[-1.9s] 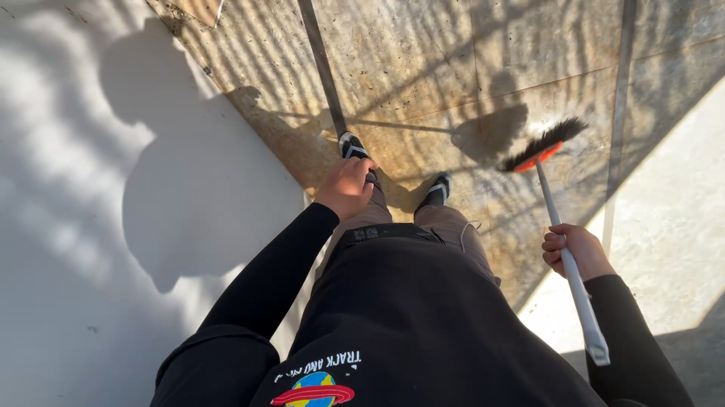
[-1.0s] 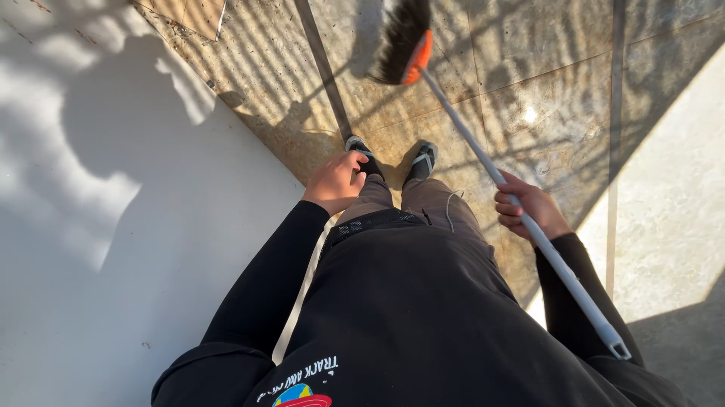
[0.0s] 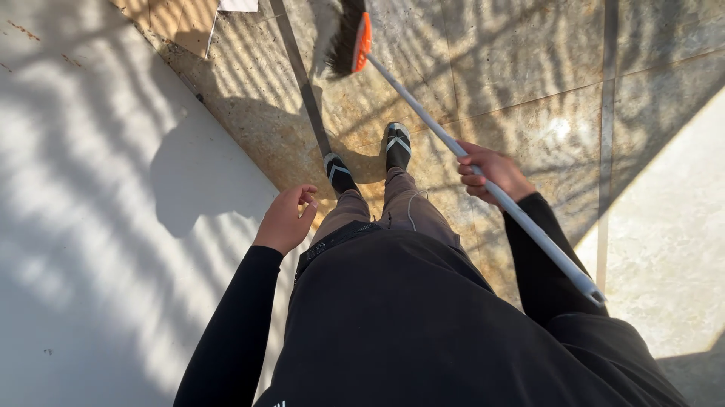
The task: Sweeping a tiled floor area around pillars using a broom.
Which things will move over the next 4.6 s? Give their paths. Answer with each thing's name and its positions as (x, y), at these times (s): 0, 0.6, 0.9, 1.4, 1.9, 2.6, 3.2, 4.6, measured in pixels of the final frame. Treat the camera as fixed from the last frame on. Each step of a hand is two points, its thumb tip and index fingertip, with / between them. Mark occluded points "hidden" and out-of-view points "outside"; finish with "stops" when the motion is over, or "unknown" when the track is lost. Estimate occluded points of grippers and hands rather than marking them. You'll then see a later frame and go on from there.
broom with grey handle, orange head and black bristles: (428, 120) (556, 120) (440, 105) (555, 97) (489, 29) outside outside outside
left hand: (314, 204)/(314, 192) (337, 197)/(333, 187) (346, 188)/(343, 178) (329, 170)/(329, 161) (262, 121)/(264, 115) (273, 45)/(275, 38) outside outside
right hand: (464, 159)/(456, 142) (535, 144)/(531, 145) (464, 135)/(458, 122) (574, 132)/(565, 129) (485, 59)/(480, 65) (544, 8)/(537, 9) outside outside

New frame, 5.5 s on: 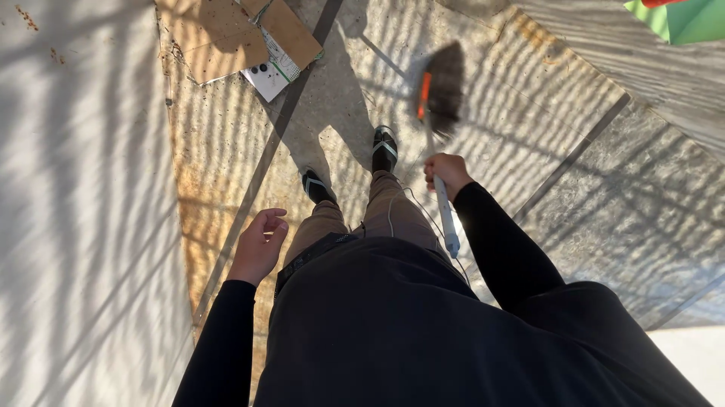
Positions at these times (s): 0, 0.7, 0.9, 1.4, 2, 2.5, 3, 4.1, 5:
broom with grey handle, orange head and black bristles: (431, 147) (566, 153) (586, 144) (483, 120) (513, 142) (395, 84) (327, 244) (283, 257) (177, 174)
left hand: (285, 225)/(284, 215) (309, 199)/(308, 190) (304, 197)/(303, 188) (304, 210)/(301, 200) (291, 232)/(288, 222) (294, 275)/(290, 266) (307, 313)/(304, 303) (323, 363)/(322, 353) (281, 336)/(283, 328)
right hand: (432, 161)/(428, 165) (573, 180)/(563, 173) (563, 163)/(557, 164) (510, 159)/(498, 149) (499, 155)/(495, 157) (422, 103)/(415, 96) (369, 254)/(357, 231) (300, 248)/(297, 234) (203, 164)/(211, 169)

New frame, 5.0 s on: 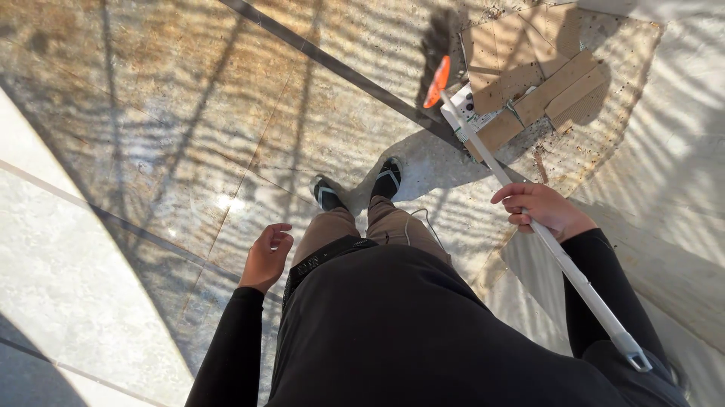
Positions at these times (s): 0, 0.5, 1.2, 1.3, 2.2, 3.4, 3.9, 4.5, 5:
broom with grey handle, orange head and black bristles: (487, 156) (353, 85) (417, 67) (379, 41) (518, 55) (341, 81) (293, 115) (259, 94) outside
left hand: (290, 237)/(289, 228) (247, 206)/(248, 198) (192, 119)/(196, 113) (204, 116)/(207, 109) (288, 108)/(289, 100) (222, 191)/(222, 182) (150, 288)/(152, 281) (104, 263)/(110, 257) outside
right hand: (507, 202)/(493, 198) (380, 99)/(382, 102) (451, 101)/(441, 94) (425, 63)/(414, 65) (543, 88)/(530, 80) (400, 91)/(389, 86) (315, 109)/(318, 114) (252, 76)/(253, 72) (7, 36)/(12, 34)

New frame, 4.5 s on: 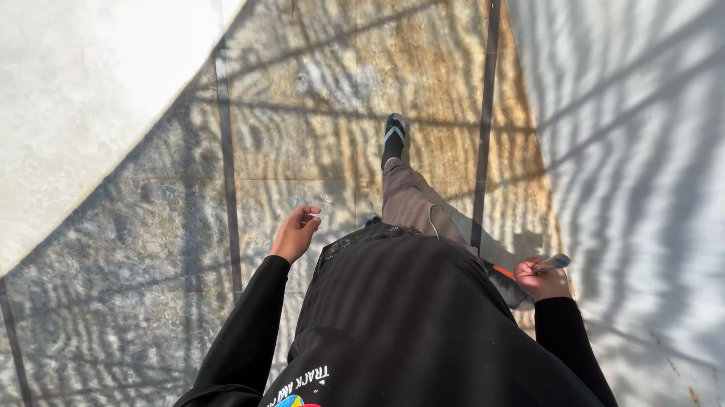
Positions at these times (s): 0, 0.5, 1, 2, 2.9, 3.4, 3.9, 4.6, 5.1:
broom with grey handle, orange head and black bristles: (527, 271) (457, 18) outside outside outside outside (374, 6) (314, 12) (379, 128)
left hand: (318, 218)/(318, 212) (286, 73)/(285, 70) (215, 31)/(219, 33) outside outside (391, 3)/(379, 15) (450, 85)/(429, 98) (491, 107)/(477, 120) (511, 110)/(500, 122)
right hand: (538, 262)/(545, 266) (508, 97)/(508, 96) outside outside outside outside outside outside (358, 92)/(365, 98)

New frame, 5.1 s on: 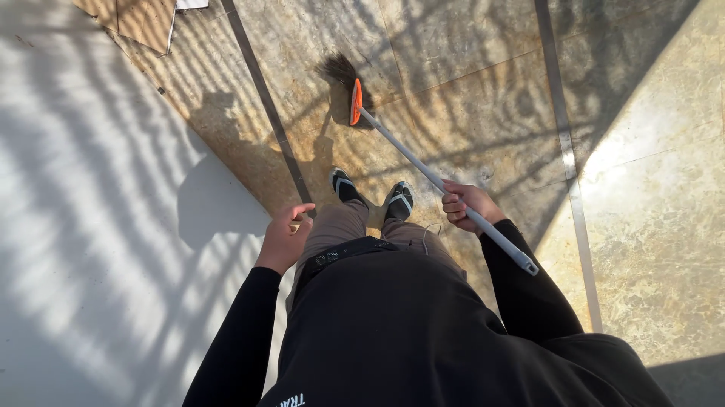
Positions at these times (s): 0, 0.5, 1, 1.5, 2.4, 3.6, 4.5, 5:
broom with grey handle, orange head and black bristles: (415, 162) (479, 143) (304, 88) outside outside (373, 172) outside outside
left hand: (310, 219)/(313, 206) (237, 180)/(242, 166) (157, 148)/(165, 137) (143, 135)/(151, 125) (172, 60)/(178, 60) (646, 267)/(631, 271) outside/(716, 370) outside
right hand: (447, 187)/(436, 184) (476, 168)/(476, 168) (328, 97)/(334, 99) (352, 21)/(351, 24) outside (389, 112)/(388, 107) outside outside

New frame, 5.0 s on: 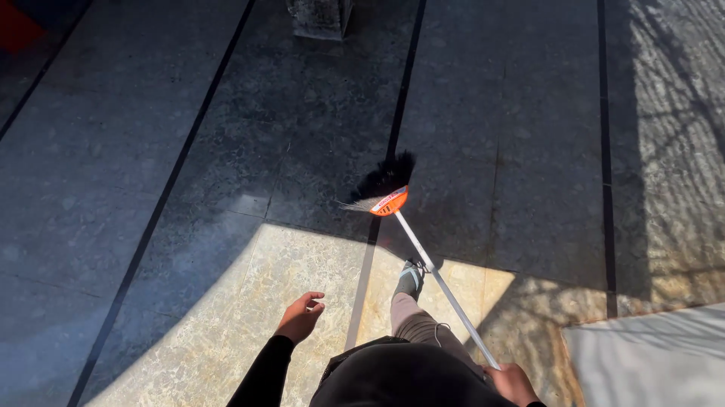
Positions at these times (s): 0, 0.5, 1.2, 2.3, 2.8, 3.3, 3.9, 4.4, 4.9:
broom with grey handle, orange head and black bristles: (435, 274) (485, 186) (478, 78) outside outside outside outside outside outside
left hand: (323, 308)/(323, 298) (316, 248)/(313, 252) (335, 26)/(332, 30) outside outside outside outside outside outside
right hand: (482, 371)/(488, 385) (512, 239)/(515, 250) (494, 115)/(493, 116) outside outside outside outside outside outside

